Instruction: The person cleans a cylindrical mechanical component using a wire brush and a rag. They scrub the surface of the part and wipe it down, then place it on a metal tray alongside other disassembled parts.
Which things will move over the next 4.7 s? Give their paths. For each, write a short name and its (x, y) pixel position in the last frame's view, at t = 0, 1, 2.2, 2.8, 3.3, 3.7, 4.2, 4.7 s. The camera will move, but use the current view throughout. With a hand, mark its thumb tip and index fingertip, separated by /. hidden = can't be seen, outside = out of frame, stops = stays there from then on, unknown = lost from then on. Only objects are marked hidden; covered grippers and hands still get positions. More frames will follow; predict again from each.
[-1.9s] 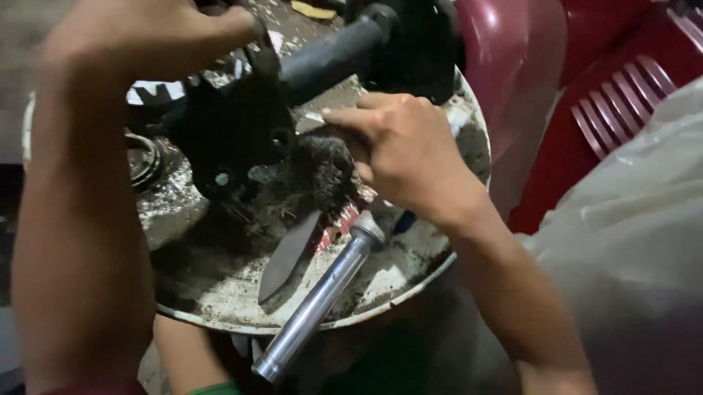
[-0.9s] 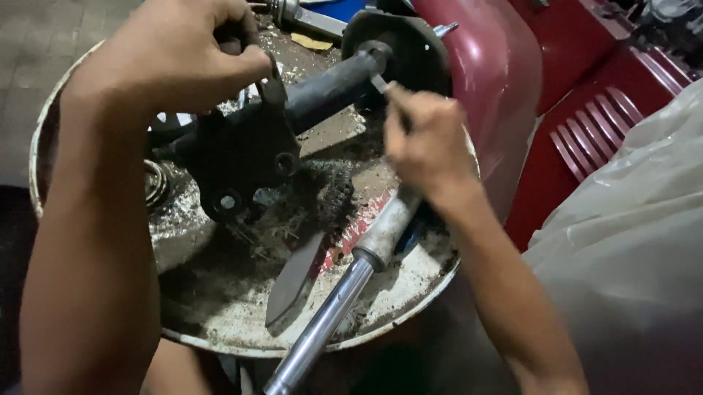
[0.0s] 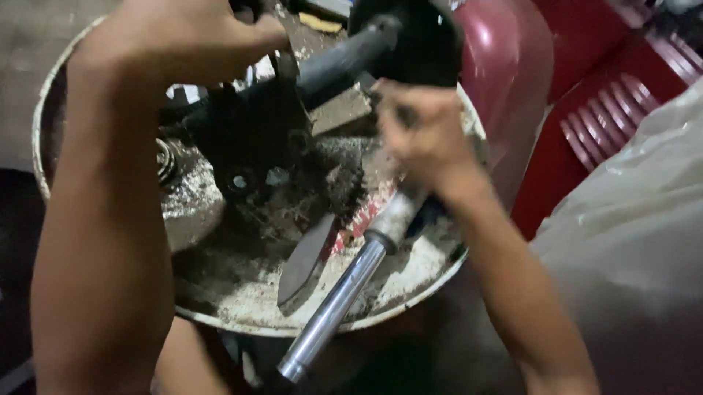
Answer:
thin metal scraper tool: (390, 103) (383, 76) (413, 78) (395, 78) (433, 48) (449, 19) outside (436, 6)
black shock absorber strut with bracket: (316, 77) (320, 77) (313, 85) (306, 82) (305, 79) (306, 75) (305, 53) (310, 51)
left hand: (278, 36)/(243, 41) (260, 31)/(242, 46) (272, 34)/(250, 53) (272, 35)/(253, 53) (278, 36)/(255, 42) (273, 29)/(252, 47) (280, 29)/(259, 43) (281, 21)/(258, 42)
right hand: (387, 111)/(373, 94) (377, 95)/(360, 79) (417, 81)/(409, 104) (408, 100)/(413, 105) (423, 71)/(418, 55) (439, 33)/outside outside outside/(427, 0)

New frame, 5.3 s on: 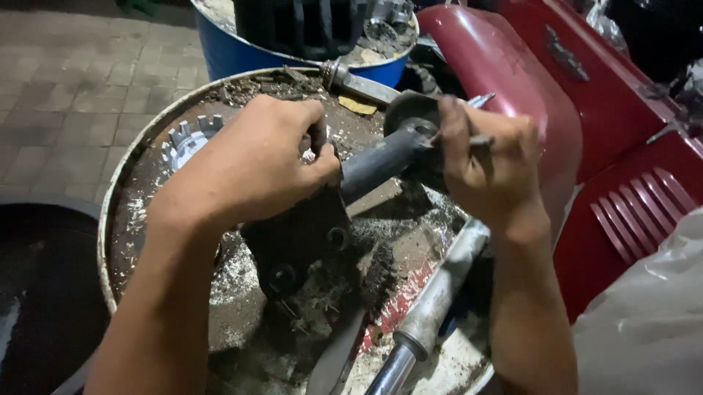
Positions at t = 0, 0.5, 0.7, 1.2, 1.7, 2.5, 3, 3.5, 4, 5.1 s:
thin metal scraper tool: (470, 140) (435, 134) (475, 128) (467, 147) (423, 168) (430, 165) (426, 169) (426, 166) (426, 192) (436, 193)
black shock absorber strut with bracket: (358, 173) (354, 177) (353, 177) (357, 178) (362, 180) (367, 180) (368, 185) stops
right hand: (443, 108)/(450, 154) (413, 107)/(427, 149) (446, 99)/(452, 142) (449, 119)/(447, 154) (394, 155)/(385, 174) (416, 157)/(399, 181) (414, 151)/(417, 183) (410, 160)/(395, 182) (404, 191)/(398, 214) (416, 181)/(390, 186)

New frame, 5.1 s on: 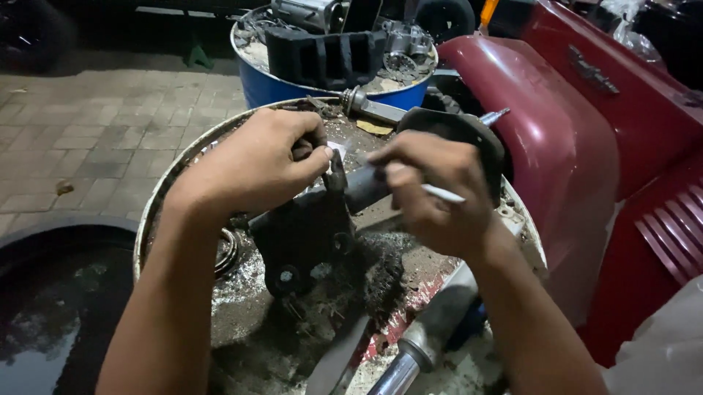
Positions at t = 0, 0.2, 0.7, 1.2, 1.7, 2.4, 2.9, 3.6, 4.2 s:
thin metal scraper tool: (421, 185) (426, 192) (418, 194) (411, 192) (401, 186) (416, 194) (416, 196) (410, 192) (404, 199)
right hand: (397, 172)/(379, 182) (398, 177)/(380, 189) (394, 178)/(384, 198) (388, 175)/(375, 187) (386, 164)/(373, 180) (393, 178)/(367, 191) (390, 182)/(366, 199) (387, 180)/(379, 205) (385, 187)/(380, 211)

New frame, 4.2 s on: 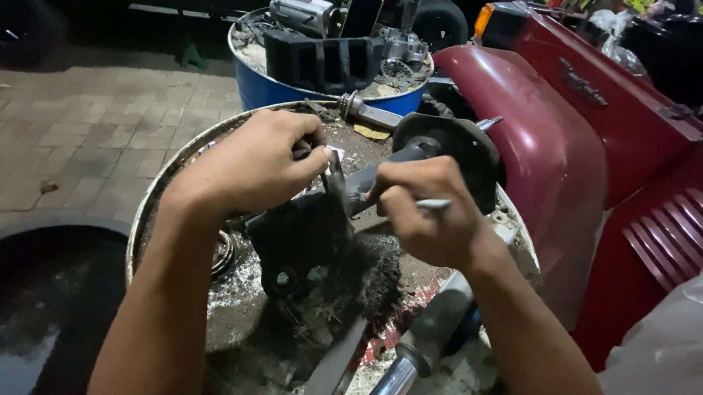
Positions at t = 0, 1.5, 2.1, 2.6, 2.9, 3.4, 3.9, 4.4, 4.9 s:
thin metal scraper tool: (406, 202) (421, 199) (420, 197) (415, 205) (420, 206) (422, 211) (423, 214) (396, 232) (378, 223)
left hand: (330, 152)/(321, 169) (334, 155)/(321, 169) (335, 156)/(318, 171) (336, 158)/(325, 168) (334, 156)/(320, 168) (333, 156)/(320, 170) (288, 104)/(286, 142) (283, 111)/(297, 136) (287, 114)/(299, 134)
right hand: (388, 189)/(383, 213) (397, 186)/(398, 207) (392, 183)/(413, 208) (389, 190)/(402, 212) (396, 187)/(384, 206) (395, 194)/(402, 214) (393, 182)/(377, 213) (365, 207)/(349, 231) (351, 211)/(334, 216)

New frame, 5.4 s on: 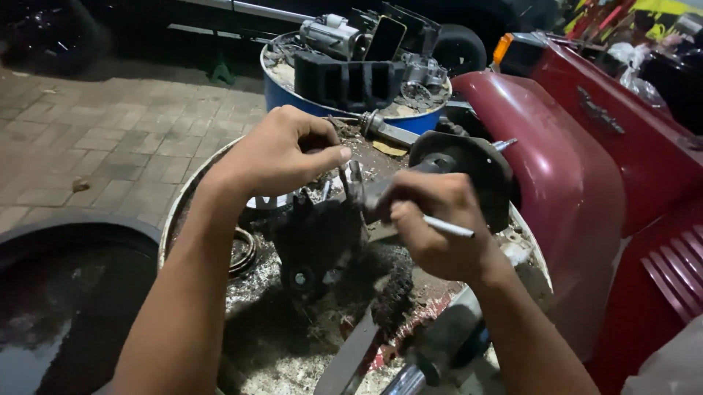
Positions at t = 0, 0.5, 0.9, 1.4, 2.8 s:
thin metal scraper tool: (420, 217) (428, 221) (420, 234) (413, 239) (415, 224)
left hand: (342, 156)/(340, 167) (349, 163)/(344, 174) stops
right hand: (394, 195)/(378, 209) (402, 209)/(397, 230) (401, 221)/(398, 239) (388, 235)/(386, 246) (381, 225)/(382, 236)

